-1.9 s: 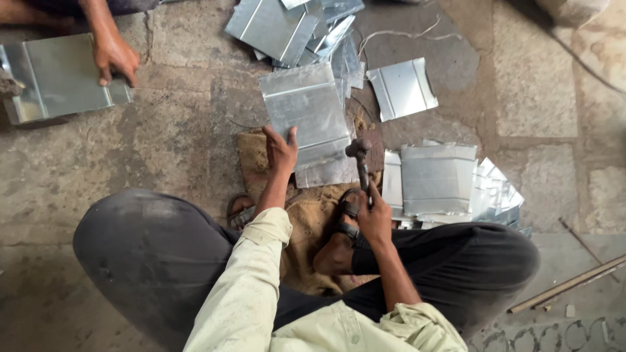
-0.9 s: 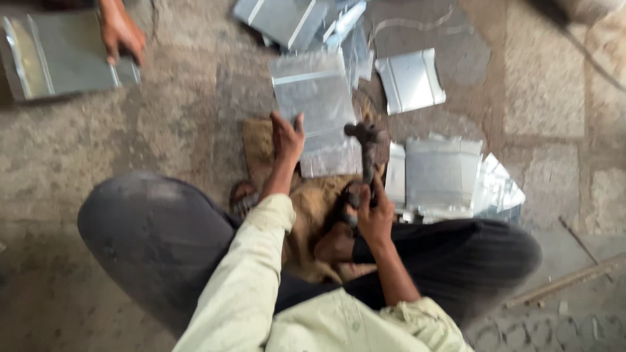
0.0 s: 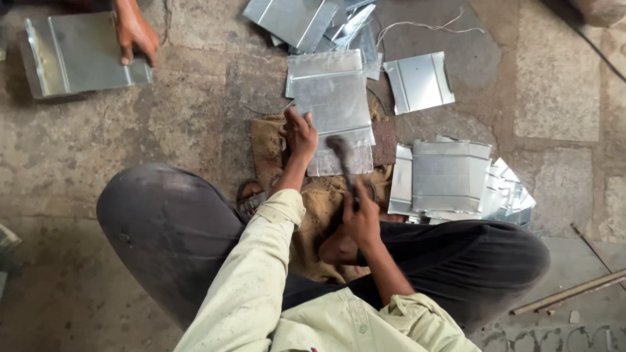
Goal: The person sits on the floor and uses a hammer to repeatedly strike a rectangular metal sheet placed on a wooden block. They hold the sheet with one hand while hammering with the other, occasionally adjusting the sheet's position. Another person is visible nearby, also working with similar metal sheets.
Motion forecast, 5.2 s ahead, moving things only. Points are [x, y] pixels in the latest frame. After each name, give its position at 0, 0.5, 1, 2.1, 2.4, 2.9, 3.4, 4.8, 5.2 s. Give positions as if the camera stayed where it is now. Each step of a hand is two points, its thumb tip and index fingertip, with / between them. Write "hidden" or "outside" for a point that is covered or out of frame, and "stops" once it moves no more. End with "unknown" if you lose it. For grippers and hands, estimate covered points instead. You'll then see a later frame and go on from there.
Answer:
hammer: [345, 168] [356, 161] [364, 175] [346, 159] [343, 145] stops
ribbed silver metal sheet: [331, 101] [325, 105] [306, 104] [304, 4] outside stops
ribbed grey metal sheet: hidden hidden hidden hidden [520, 311] [520, 311] [482, 294] hidden [496, 215]
left hand: [308, 113]/[297, 107] [304, 119]/[290, 111] [287, 118]/[273, 113] outside/[283, 9] [261, 119]/[260, 123] [270, 127]/[269, 125] [261, 137]/[251, 138] [268, 135]/[263, 141] [254, 130]/[248, 134]
right hand: [346, 191]/[354, 172] [356, 194]/[363, 183] [357, 196]/[361, 197] [339, 200]/[350, 178] [385, 196]/[404, 175] [500, 280]/[514, 286] [431, 274]/[470, 290] unknown

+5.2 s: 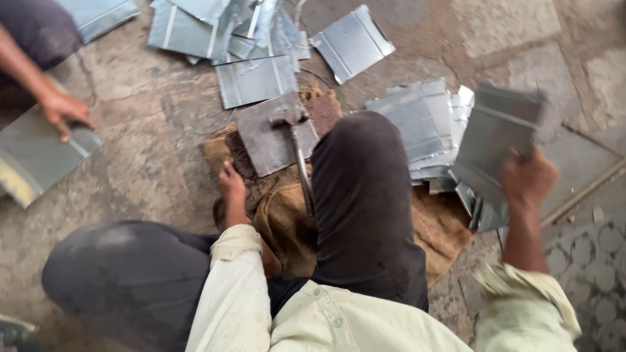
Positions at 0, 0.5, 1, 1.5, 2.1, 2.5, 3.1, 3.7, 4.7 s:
hammer: [297, 147] [297, 147] [297, 147] [297, 147] [297, 147] [297, 147] [297, 147] [341, 140] [336, 147]
ribbed grey metal sheet: [497, 142] [380, 118] stops
ribbed metal sheet with folded edge: hidden hidden hidden hidden [408, 34] [279, 68] [272, 140] [272, 147] [270, 127]
left hand: [227, 159]/[227, 164] [230, 159]/[227, 165] [245, 158]/[251, 176] [240, 158]/[239, 163] [217, 147]/[218, 149] [204, 140]/[210, 136] [250, 145]/[232, 153] [239, 160]/[221, 163] [227, 124]/[217, 110]
right hand: [512, 155]/[518, 157] [411, 155]/[414, 156] [404, 142]/[428, 139] [462, 139]/[473, 143] [434, 27]/[441, 10] [318, 47]/[318, 37] [324, 120]/[332, 126] [334, 127]/[333, 139] [342, 164]/[348, 163]

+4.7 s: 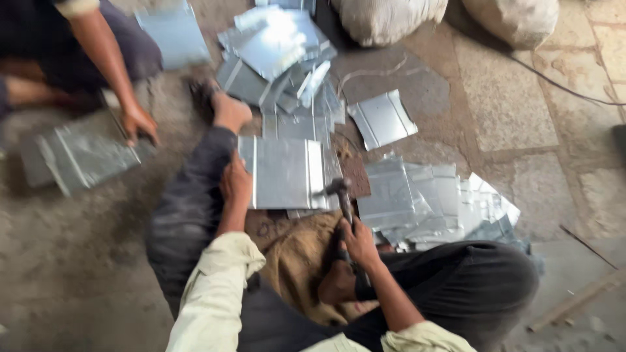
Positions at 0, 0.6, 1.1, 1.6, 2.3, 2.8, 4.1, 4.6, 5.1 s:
hammer: [345, 203] [486, 260] [399, 169] [351, 184] [406, 155] [347, 184] [360, 188] [517, 208] [456, 108]
ribbed metal sheet with folded edge: [282, 173] [284, 162] [287, 168] [288, 172] [289, 171] [291, 170] [293, 179] stops
left hand: [244, 162]/[238, 147] [243, 154]/[236, 136] [245, 157]/[239, 141] [246, 157]/[241, 140] [249, 161]/[245, 145] [251, 163]/[247, 147] [254, 164]/[251, 158] [251, 165]/[248, 161] [252, 169]/[249, 166]
right hand: [343, 221]/[349, 221] [416, 242]/[399, 228] [389, 211]/[382, 208] [368, 207]/[361, 225] [403, 198]/[389, 213] [358, 205]/[357, 216] [361, 203]/[359, 210] [462, 205]/[439, 183] [430, 160]/[413, 171]

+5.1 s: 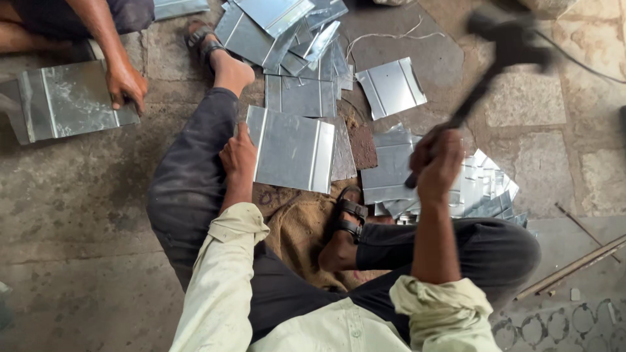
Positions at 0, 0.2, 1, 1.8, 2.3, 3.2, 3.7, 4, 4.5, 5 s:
hammer: [484, 83] [509, 116] [383, 141] [366, 131] [358, 158] [418, 127] [357, 165] [528, 225] [400, 161] [354, 173]
left hand: [247, 133]/[244, 129] [245, 131]/[242, 126] [244, 132]/[239, 127] [242, 132]/[236, 123] [241, 132]/[236, 126] [238, 133]/[232, 126] [242, 135]/[234, 128] [238, 135]/[230, 129] stops
right hand: [446, 139]/[425, 148] [444, 147]/[428, 144] [375, 167]/[370, 173] [375, 164]/[368, 178] [359, 181]/[356, 186] [414, 186]/[394, 194] [363, 199]/[361, 208] [459, 235]/[438, 218] [398, 212]/[382, 216] [362, 209]/[357, 221]

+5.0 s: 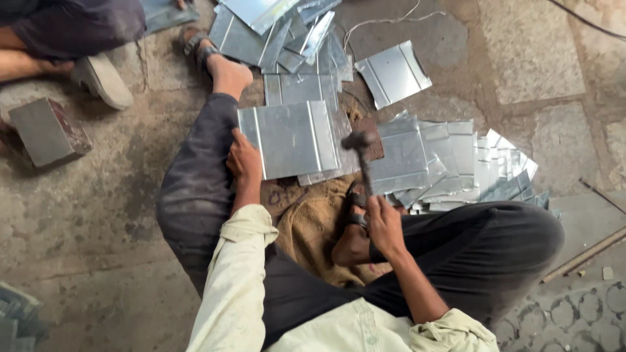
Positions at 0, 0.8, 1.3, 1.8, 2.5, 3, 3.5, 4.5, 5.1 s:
hammer: [363, 161] [363, 173] [396, 163] [372, 168] [354, 178] [577, 260] [452, 109] [429, 200] [539, 252]
ribbed metal sheet with folded edge: [289, 140] [290, 142] [303, 143] [298, 139] [301, 127] [308, 123] [310, 118] stops
left hand: [244, 134]/[235, 127] [245, 135]/[241, 136] [314, 196]/[309, 197] [278, 143]/[261, 140] [289, 132]/[268, 134] [294, 127]/[272, 126] [297, 123]/[271, 119] stops
right hand: [372, 197]/[369, 209] [371, 197]/[362, 211] [390, 192]/[378, 203] [372, 200]/[365, 212] [360, 206]/[358, 218] [510, 248]/[490, 210] [443, 178]/[433, 187] [407, 206]/[398, 202] [459, 226]/[442, 207]

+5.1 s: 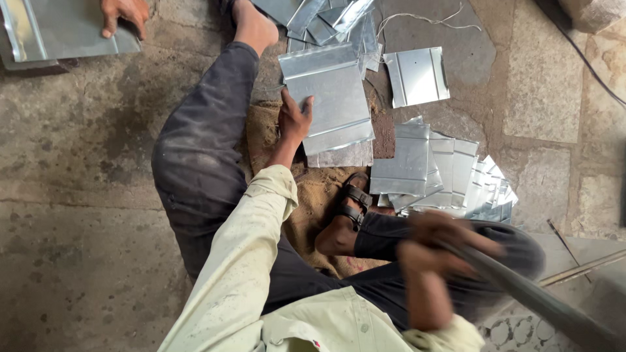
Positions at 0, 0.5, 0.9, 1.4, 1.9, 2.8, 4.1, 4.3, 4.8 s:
hammer: [528, 291] [575, 273] [388, 142] [327, 172] [377, 177] [414, 143] [471, 127] [562, 235] [397, 131]
ribbed metal sheet with folded edge: [327, 99] [327, 96] [325, 93] [323, 95] [318, 96] [316, 99] [310, 99] [311, 98] [305, 93]
left hand: [311, 98]/[286, 87] [312, 95]/[289, 84] [309, 93]/[287, 85] [304, 93]/[286, 87] [300, 96]/[282, 92] [302, 98]/[281, 94] [293, 100]/[272, 95] [292, 101]/[272, 96] [288, 97]/[262, 91]
right hand: [461, 249]/[446, 226] [521, 269]/[493, 238] [390, 200]/[377, 209] [341, 207]/[347, 201] [366, 213]/[366, 207] [407, 197]/[393, 204] [444, 185]/[425, 185] [466, 214]/[460, 192] [390, 167]/[378, 177]

